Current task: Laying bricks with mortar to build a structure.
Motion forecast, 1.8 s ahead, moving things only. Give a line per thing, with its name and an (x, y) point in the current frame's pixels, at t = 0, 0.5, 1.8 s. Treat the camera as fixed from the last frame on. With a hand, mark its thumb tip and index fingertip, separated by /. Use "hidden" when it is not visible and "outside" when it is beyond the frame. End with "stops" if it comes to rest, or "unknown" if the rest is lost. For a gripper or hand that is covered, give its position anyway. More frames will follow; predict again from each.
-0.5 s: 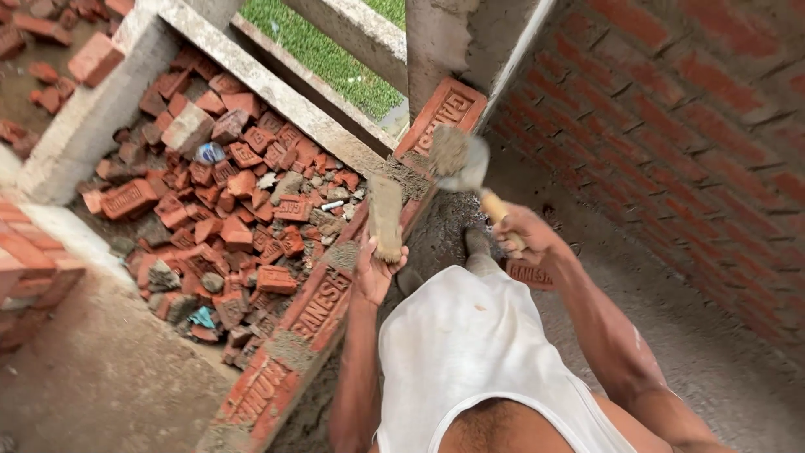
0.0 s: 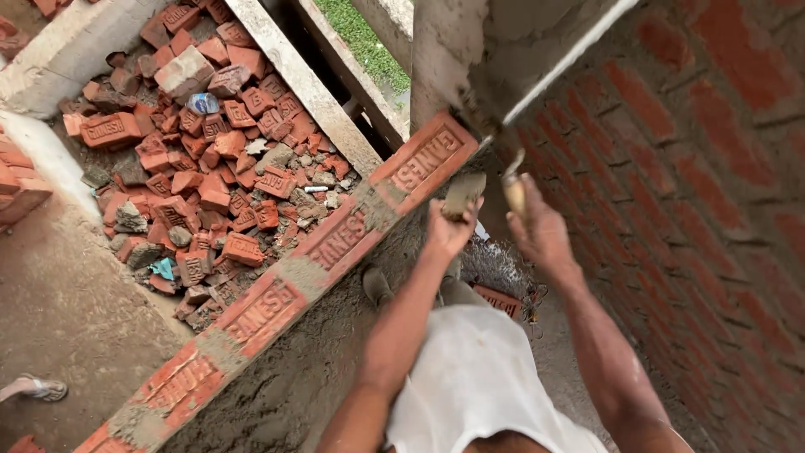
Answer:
steel trowel with wooden handle: (502, 148) (544, 150) (473, 172)
small mortar-covered block: (463, 195) (489, 141) (421, 442)
left hand: (440, 193)/(466, 191) (458, 146)/(479, 137) outside/(415, 434)
right hand: (513, 213)/(526, 176) (547, 214)/(563, 178) (481, 199)/(478, 209)

